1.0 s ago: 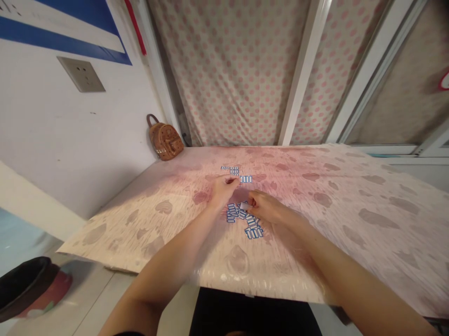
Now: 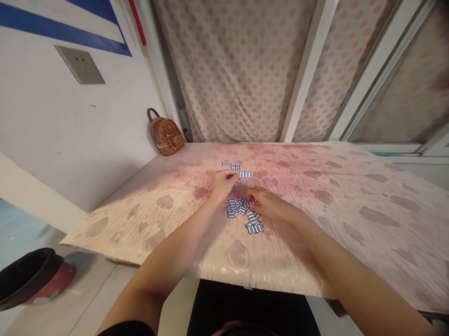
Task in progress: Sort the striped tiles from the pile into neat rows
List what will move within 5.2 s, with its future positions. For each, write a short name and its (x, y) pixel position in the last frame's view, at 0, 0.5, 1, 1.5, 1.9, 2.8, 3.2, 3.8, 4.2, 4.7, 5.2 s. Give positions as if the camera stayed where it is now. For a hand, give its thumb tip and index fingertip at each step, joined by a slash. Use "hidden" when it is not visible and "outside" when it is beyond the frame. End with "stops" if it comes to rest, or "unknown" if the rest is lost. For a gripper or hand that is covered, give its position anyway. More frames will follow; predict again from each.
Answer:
small stack of blue-striped tiles: (245, 175) (245, 175) (245, 175) (247, 176) (247, 176) (253, 180) (255, 180) (255, 182) (256, 180) (234, 170) (225, 165)
blue-striped tile: (248, 203) (255, 198) hidden hidden hidden (262, 203) stops
blue-striped tile: hidden (244, 202) (244, 202) (244, 202) (245, 198) (256, 182) (257, 182) (256, 183) hidden hidden hidden
left hand: (238, 175)/(240, 176) (238, 176)/(240, 177) (239, 175)/(241, 176) (240, 176)/(242, 178) (241, 176)/(242, 178) (249, 180)/(251, 181) (250, 180)/(252, 180) (251, 181)/(253, 182) (249, 178)/(250, 179) (227, 169)/(228, 171) (222, 167)/(220, 168)
right hand: (252, 205)/(248, 202) (257, 199)/(258, 200) (248, 202)/(245, 199) (248, 202)/(245, 198) (249, 197)/(248, 198) (261, 181)/(263, 184) (262, 181)/(264, 185) (260, 181)/(262, 183) (256, 185)/(250, 173) (260, 180)/(260, 169) (263, 179)/(259, 172)

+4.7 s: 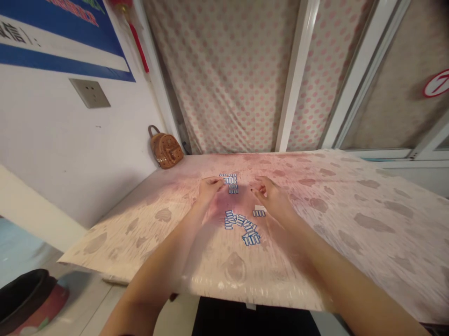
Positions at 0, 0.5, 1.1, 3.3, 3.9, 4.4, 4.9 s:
small stack of blue-striped tiles: (230, 181) (222, 177) stops
blue-striped tile: (229, 215) (229, 215) (229, 215) (229, 215) (229, 210) (241, 187) (240, 189)
right hand: (256, 191)/(255, 180) (258, 189)/(254, 183) (258, 189)/(254, 184) (264, 185)/(260, 185) (263, 187)/(259, 187) (248, 192)/(248, 195) (247, 195)/(248, 198)

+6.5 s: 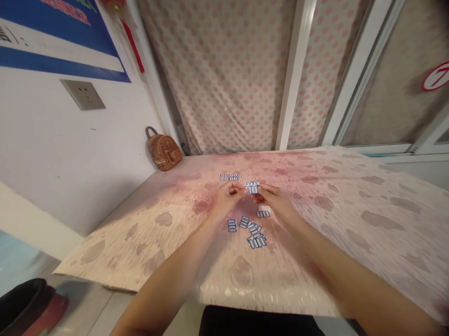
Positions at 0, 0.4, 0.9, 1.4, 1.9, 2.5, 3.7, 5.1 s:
blue-striped tile: (252, 187) (250, 188) (249, 189) (254, 189) (253, 191) (251, 189) (250, 190) (239, 187)
left hand: (250, 190)/(244, 189) (248, 189)/(245, 192) (247, 188)/(245, 190) (250, 188)/(249, 192) (249, 187)/(250, 190) (246, 185)/(247, 188) (247, 188)/(248, 191) (233, 186)/(235, 187)
right hand: (254, 187)/(253, 194) (255, 183)/(253, 191) (255, 188)/(252, 194) (251, 195)/(244, 183) (250, 194)/(246, 184) (256, 181)/(253, 193) (252, 188)/(252, 198) (261, 280)/(246, 297)

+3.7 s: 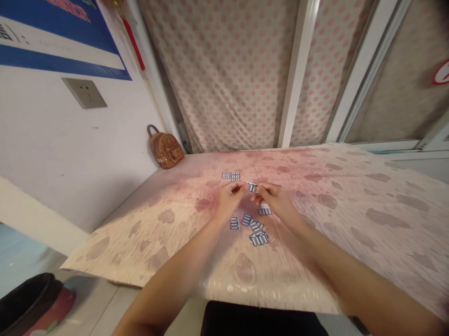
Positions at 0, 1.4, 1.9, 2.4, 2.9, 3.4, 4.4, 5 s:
blue-striped tile: (253, 188) (241, 184) (241, 185) (243, 186) (246, 189) (246, 189) (253, 190) (255, 191)
blue-striped tile: (260, 240) (260, 240) (257, 232) (254, 218) (253, 211) (252, 208) (256, 192) hidden
left hand: (250, 186)/(250, 188) (235, 183)/(237, 185) (236, 183)/(238, 185) (239, 184)/(239, 185) (242, 187)/(242, 190) (242, 187)/(242, 189) (250, 188)/(249, 191) (253, 190)/(253, 190)
right hand: (254, 186)/(255, 196) (265, 278)/(250, 295) (263, 236)/(257, 230) (255, 213)/(256, 213) (261, 209)/(252, 209) (253, 204)/(251, 209) (261, 189)/(259, 189) (261, 192)/(257, 191)

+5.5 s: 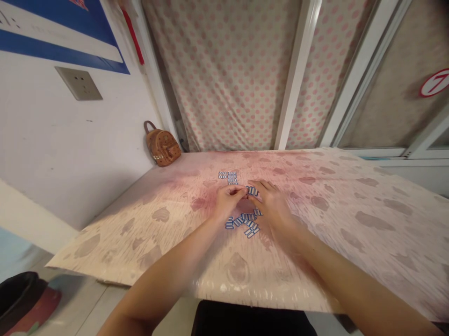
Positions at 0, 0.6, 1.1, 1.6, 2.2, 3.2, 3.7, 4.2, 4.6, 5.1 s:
blue-striped tile: (253, 191) (247, 185) (240, 185) (243, 186) (250, 191) (251, 190) (244, 186) stops
blue-striped tile: (251, 217) (251, 217) (252, 214) (248, 196) (252, 192) hidden hidden hidden hidden hidden
blue-striped tile: hidden hidden hidden hidden (251, 225) (251, 225) (251, 225) (251, 225) (249, 224) (245, 207)
left hand: (249, 189)/(249, 190) (245, 186)/(245, 188) (237, 183)/(236, 185) (240, 185)/(239, 187) (248, 189)/(247, 189) (247, 188)/(246, 189) (240, 185)/(240, 187) stops
right hand: (252, 195)/(247, 184) (253, 193)/(249, 185) (250, 217)/(252, 215) (254, 198)/(252, 200) (258, 192)/(259, 198) (253, 194)/(249, 184) (251, 216)/(253, 214) (256, 210)/(254, 211) (255, 225)/(255, 224) (252, 209)/(247, 208)

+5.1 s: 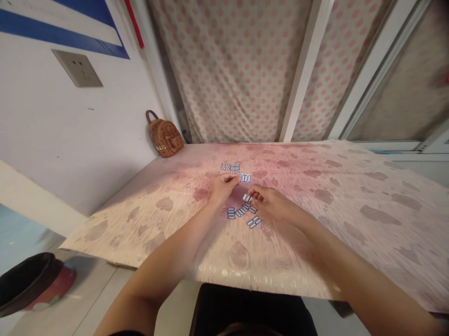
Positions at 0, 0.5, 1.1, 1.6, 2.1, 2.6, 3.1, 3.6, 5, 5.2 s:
blue-striped tile: (246, 178) (253, 183) (256, 186) (256, 184) (256, 183) (223, 171) (226, 171) stops
blue-striped tile: (248, 198) (256, 185) (256, 186) hidden hidden hidden hidden hidden hidden hidden
left hand: (242, 177)/(241, 177) (251, 182)/(251, 183) (252, 185)/(254, 185) (252, 182)/(251, 183) (253, 182)/(252, 182) (221, 171)/(218, 172) (225, 171)/(221, 174) (222, 174)/(221, 175) (224, 171)/(224, 173) (241, 184)/(238, 185)
right hand: (255, 201)/(250, 200) (261, 188)/(266, 195) (261, 189)/(266, 196) (257, 190)/(255, 177) (256, 188)/(251, 181) (264, 184)/(260, 176) (264, 187)/(259, 177) (262, 187)/(257, 177) (270, 183)/(264, 178) (271, 185)/(265, 186)

